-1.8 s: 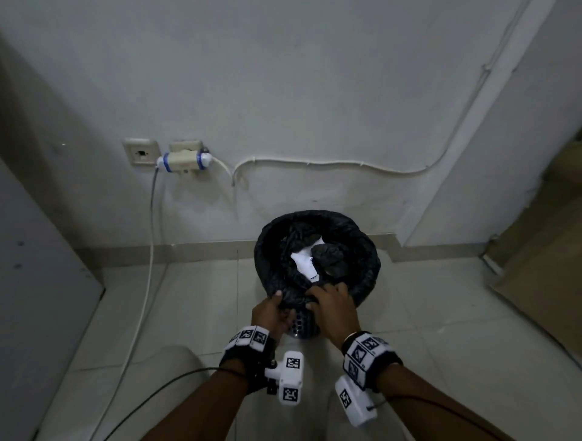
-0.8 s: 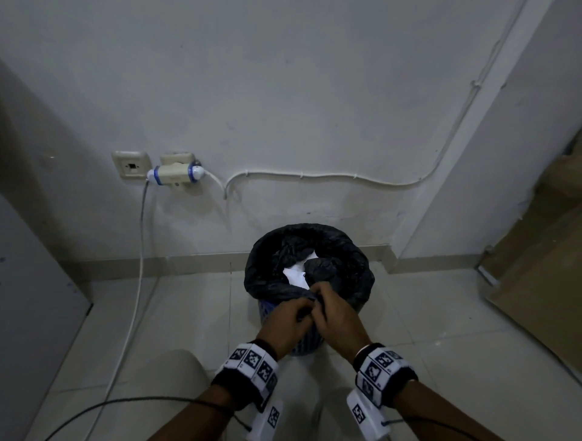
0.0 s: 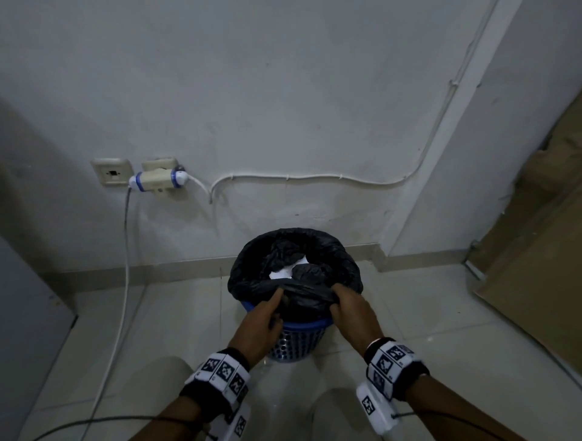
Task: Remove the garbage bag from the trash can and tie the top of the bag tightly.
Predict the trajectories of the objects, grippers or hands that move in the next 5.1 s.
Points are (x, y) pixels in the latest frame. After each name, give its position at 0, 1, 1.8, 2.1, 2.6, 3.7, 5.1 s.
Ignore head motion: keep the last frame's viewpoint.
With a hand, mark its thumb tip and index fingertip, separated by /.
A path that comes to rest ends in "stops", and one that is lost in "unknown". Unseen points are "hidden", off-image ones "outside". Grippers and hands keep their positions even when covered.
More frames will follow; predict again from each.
black garbage bag with red drawstring: (296, 273) (292, 276) (285, 285) (292, 284) (301, 288) stops
left hand: (279, 320)/(280, 284) (315, 287)/(311, 272) (313, 294)/(327, 278) (307, 274)/(319, 265) (314, 263)/(313, 254) (293, 230)/(292, 225) (269, 231)/(260, 231)
right hand: (336, 305)/(333, 299) (325, 271)/(319, 274) (327, 250)/(325, 254) (321, 253)/(315, 244) (318, 250)/(335, 264) (319, 231)/(327, 222) (307, 201)/(300, 202)

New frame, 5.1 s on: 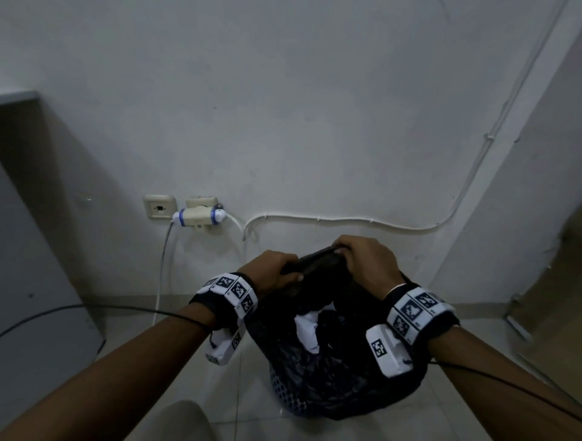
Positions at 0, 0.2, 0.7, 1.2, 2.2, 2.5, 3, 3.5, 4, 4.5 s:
black garbage bag with red drawstring: (332, 336) (333, 337) (336, 340) (344, 346) (330, 330) (329, 327) (326, 308) (320, 300) (319, 290) (330, 283)
left hand: (301, 276)/(292, 274) (303, 263)/(293, 267) (300, 266)/(296, 270) (292, 296)/(283, 286) (275, 268)/(266, 258) (277, 260)/(270, 255) (274, 216)/(272, 208) (286, 188)/(282, 192) (300, 199)/(285, 202) (300, 184)/(291, 161)
right hand: (341, 248)/(334, 249) (331, 262)/(326, 246) (332, 248)/(328, 241) (339, 246)/(338, 252) (355, 227)/(344, 226) (343, 229)/(332, 224) (325, 200)/(323, 197) (314, 210)/(318, 203) (309, 210)/(325, 215) (343, 192)/(341, 191)

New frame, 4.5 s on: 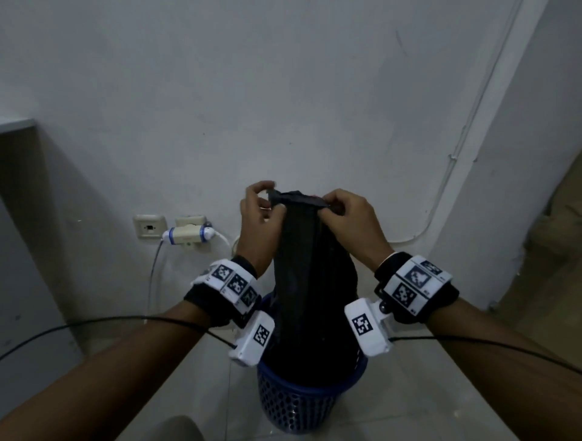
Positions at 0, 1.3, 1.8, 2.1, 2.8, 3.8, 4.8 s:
black garbage bag with red drawstring: (311, 291) (312, 303) (314, 302) (312, 298) (300, 303) (290, 303) (305, 318)
left hand: (282, 202)/(273, 182) (309, 211)/(298, 190) (303, 225)/(298, 184) (322, 201)/(301, 166) (259, 203)/(276, 213) (230, 224)/(243, 231) (298, 250)/(279, 244)
right hand: (320, 209)/(319, 208) (295, 195)/(305, 199) (312, 183)/(310, 199) (300, 168)/(305, 180) (311, 176)/(304, 189) (303, 279)/(306, 290) (336, 231)/(334, 225)

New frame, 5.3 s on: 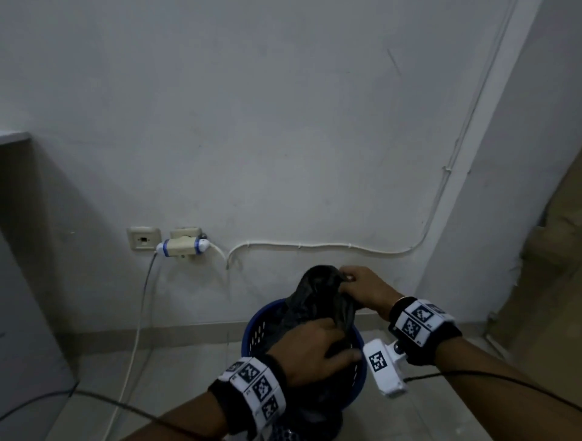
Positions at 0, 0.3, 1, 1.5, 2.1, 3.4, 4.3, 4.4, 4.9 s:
black garbage bag with red drawstring: (311, 341) (307, 353) (300, 350) (300, 348) (307, 339) (299, 338) (299, 342) (299, 344) (297, 348)
left hand: (356, 346)/(337, 348) (315, 277)/(307, 250) (323, 267)/(315, 240) (325, 257)/(326, 252) (325, 234)/(333, 243) (275, 245)/(286, 249) (304, 226)/(310, 242) (304, 228)/(309, 243) (304, 234)/(302, 256)
right hand: (341, 289)/(335, 290) (348, 267)/(335, 271) (342, 269)/(334, 270) (328, 246)/(331, 249) (378, 113)/(376, 115) (310, 253)/(311, 262) (316, 219)/(299, 237) (317, 224)/(300, 233) (302, 233)/(292, 239)

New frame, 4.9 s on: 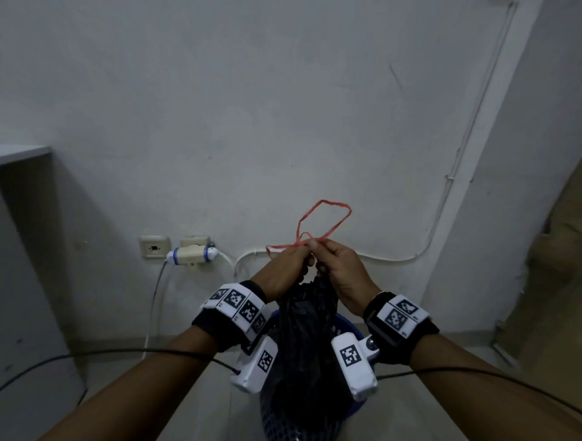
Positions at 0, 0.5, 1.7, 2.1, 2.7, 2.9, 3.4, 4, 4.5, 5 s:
black garbage bag with red drawstring: (306, 353) (306, 357) (305, 353) (308, 355) (313, 352) (312, 352) (315, 352) (308, 340) (298, 329) (306, 329)
left hand: (312, 242)/(310, 264) (313, 264)/(316, 274) (302, 242)/(311, 251) (310, 248)/(307, 251) (303, 262)/(307, 259) (305, 259)/(306, 254) (310, 254)/(327, 260) (280, 246)/(281, 240) (257, 232)/(257, 224) (248, 223)/(250, 207)
right hand: (310, 241)/(300, 247) (307, 247)/(298, 256) (325, 271)/(322, 271) (316, 255)/(311, 250) (324, 254)/(317, 255) (322, 266)/(318, 268) (331, 260)/(334, 256) (322, 267)/(319, 262) (348, 274)/(342, 282) (367, 248)/(357, 259)

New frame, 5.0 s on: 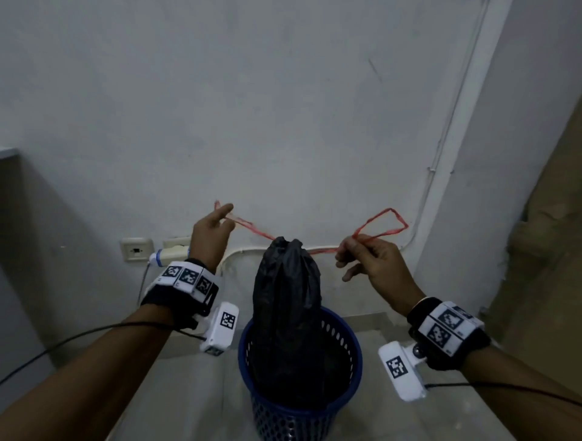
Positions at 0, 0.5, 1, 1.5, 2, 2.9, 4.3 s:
black garbage bag with red drawstring: (291, 326) (301, 327) (301, 329) (304, 333) (300, 329) (299, 354) (297, 367)
left hand: (230, 222)/(231, 205) (206, 230)/(207, 228) (222, 252)/(223, 253) (296, 267)/(303, 262) (287, 247)/(293, 247) (292, 299)/(287, 287) (282, 267)/(293, 262)
right hand: (349, 242)/(340, 253) (373, 233)/(362, 249) (361, 220)/(348, 234) (365, 216)/(351, 230) (345, 266)/(352, 289) (312, 276)/(310, 292) (338, 263)/(330, 283)

